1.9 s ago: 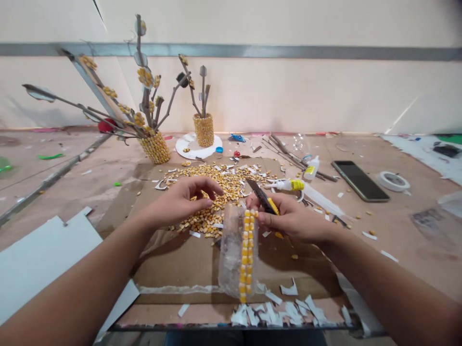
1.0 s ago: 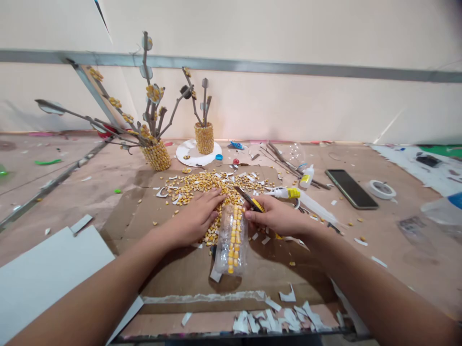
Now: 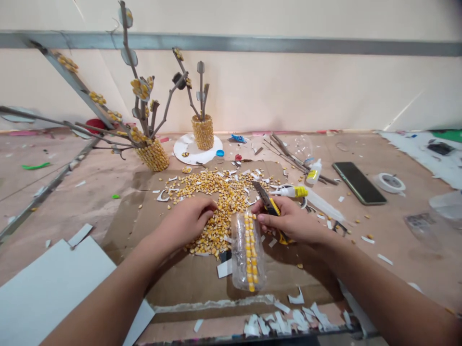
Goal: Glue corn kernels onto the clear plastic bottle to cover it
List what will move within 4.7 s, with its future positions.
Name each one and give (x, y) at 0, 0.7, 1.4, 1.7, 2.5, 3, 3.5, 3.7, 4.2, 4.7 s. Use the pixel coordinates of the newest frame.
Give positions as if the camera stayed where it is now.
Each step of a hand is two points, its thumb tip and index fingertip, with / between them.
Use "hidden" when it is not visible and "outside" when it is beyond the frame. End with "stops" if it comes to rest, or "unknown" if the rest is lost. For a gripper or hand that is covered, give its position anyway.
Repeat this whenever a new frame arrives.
clear plastic bottle with corn rows: (247, 252) (243, 252) (229, 264) (223, 254) (243, 248) (240, 250) (245, 250) (244, 251) (243, 248) (226, 252)
yellow and black utility knife: (271, 207) (272, 210) (288, 208) (277, 214) (276, 204) (237, 189) (284, 213) (275, 224) (271, 229) (273, 229)
left hand: (211, 211)/(217, 214) (221, 218)/(233, 211) (215, 226)/(206, 230) (209, 222)/(199, 223) (223, 220)/(221, 226) (219, 222)/(221, 229) (225, 221)/(228, 226) (226, 220)/(227, 224) (222, 219)/(222, 222) (210, 216)/(217, 213)
right hand: (253, 219)/(253, 214) (252, 217)/(252, 211) (273, 218)/(279, 222) (268, 222)/(270, 225) (268, 213)/(260, 212) (237, 207)/(231, 204) (266, 222)/(262, 219) (261, 230)/(264, 229) (246, 236)/(256, 233) (241, 242)/(262, 232)

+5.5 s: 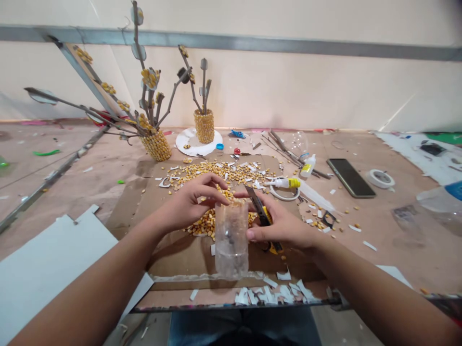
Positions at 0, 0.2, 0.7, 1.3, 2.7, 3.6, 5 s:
clear plastic bottle with corn rows: (232, 239) (227, 238) (244, 235) (234, 232) (235, 226) (234, 237) (234, 237)
yellow and black utility knife: (264, 214) (261, 217) (267, 212) (266, 216) (266, 215) (277, 205) hidden
left hand: (218, 201)/(229, 209) (217, 213)/(230, 211) (226, 222)/(222, 221) (217, 214)/(215, 215) (221, 212)/(230, 196) (201, 183)/(206, 181) (216, 184)/(213, 184)
right hand: (243, 237)/(233, 198) (237, 235)/(235, 198) (242, 221)/(245, 213) (246, 230)/(246, 221) (245, 223)/(247, 216) (253, 213)/(257, 206) (270, 191)/(271, 191)

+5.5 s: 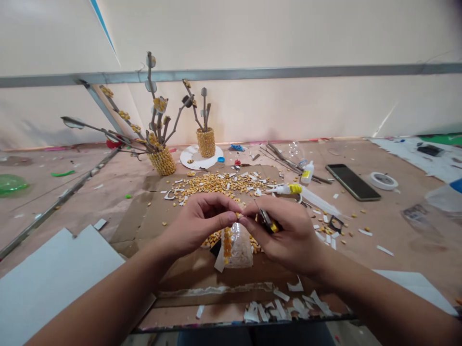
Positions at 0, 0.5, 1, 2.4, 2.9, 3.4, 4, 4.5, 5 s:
yellow and black utility knife: (270, 222) (261, 223) (255, 229) (268, 207) (259, 202) (257, 200) (256, 200) (268, 199) (271, 197)
left hand: (243, 218)/(240, 215) (244, 218)/(235, 222) (246, 221)/(240, 227) (221, 209)/(229, 198) (229, 216)/(235, 208) (227, 216)/(238, 206) (228, 215)/(240, 206) (198, 184)/(204, 174) (210, 188)/(211, 189)
right hand: (242, 220)/(246, 224) (243, 234)/(259, 236) (241, 241)/(258, 237) (249, 208)/(249, 214) (236, 212)/(244, 213) (232, 211)/(245, 205) (229, 206)/(243, 204) (244, 203)/(252, 198) (247, 198)/(258, 201)

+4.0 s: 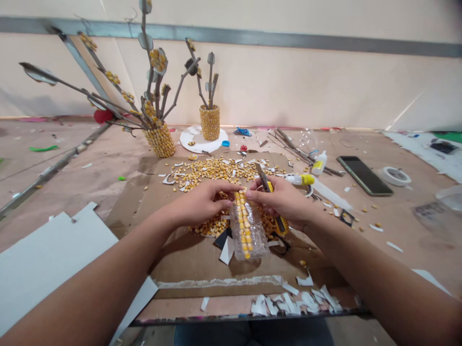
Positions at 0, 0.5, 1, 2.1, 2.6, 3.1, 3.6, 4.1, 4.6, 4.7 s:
yellow and black utility knife: (269, 188) (282, 188) (287, 187) (288, 207) (281, 213) (275, 219) (273, 221) (277, 220) (295, 215) (292, 216)
yellow corn kernel: hidden hidden hidden (257, 201) (260, 208) (260, 213) (264, 212) (265, 211) (263, 206) (262, 204)
left hand: (234, 204)/(248, 194) (201, 167)/(207, 157) (213, 173)/(214, 174) (271, 198)/(253, 210) (273, 213)/(260, 216) (273, 215)/(260, 221) (276, 213)/(261, 220) (274, 217)/(263, 226) (266, 209)/(259, 216) (266, 207)/(261, 212)
right hand: (239, 195)/(252, 192) (256, 191)/(262, 186) (261, 186)/(269, 190) (264, 209)/(263, 200) (266, 225)/(271, 221) (269, 237)/(276, 228) (265, 240)/(270, 225) (274, 227)/(280, 223) (270, 213)/(261, 207) (271, 213)/(261, 209)

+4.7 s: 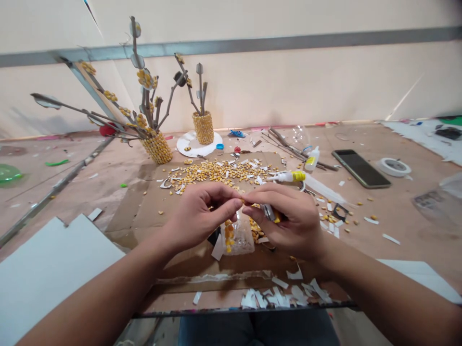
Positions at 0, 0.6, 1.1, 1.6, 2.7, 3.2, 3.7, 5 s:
yellow and black utility knife: (269, 211) (258, 197) (255, 192) (254, 192) (263, 186) (252, 199) (255, 199) (264, 192)
left hand: (246, 204)/(244, 209) (223, 202)/(228, 192) (225, 202)/(233, 194) (226, 202)/(234, 194) (212, 186)/(217, 181) (186, 172)/(192, 172) (187, 176)/(191, 178) (180, 183)/(181, 185)
right hand: (251, 209)/(239, 206) (242, 201)/(241, 206) (235, 202)/(243, 200) (235, 198)/(243, 198) (240, 191)/(246, 186) (235, 202)/(236, 193) (237, 201)/(237, 192) (245, 191)/(246, 189)

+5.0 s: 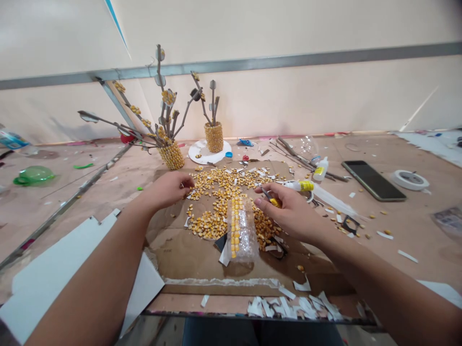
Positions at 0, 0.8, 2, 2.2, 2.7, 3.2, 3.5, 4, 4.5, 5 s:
yellow and black utility knife: (272, 200) (274, 198) (286, 174) (292, 190) (278, 209) (263, 207) (263, 206) (266, 200) stops
yellow corn kernel: hidden (216, 180) (239, 211) (240, 204) (243, 204) hidden hidden hidden hidden hidden
left hand: (192, 188)/(192, 190) (217, 181)/(214, 187) (246, 212)/(235, 219) (248, 208)/(237, 213) (242, 201)/(242, 206) (233, 216)/(240, 198) (234, 216)/(242, 199) (234, 215)/(244, 197) stops
right hand: (254, 198)/(254, 196) (258, 198)/(260, 194) (280, 177)/(287, 183) (271, 186)/(280, 185) (253, 207)/(255, 213) (249, 211)/(249, 216) (247, 209)/(250, 211) (247, 209)/(254, 210) (246, 207)/(254, 209) (248, 201)/(255, 206)

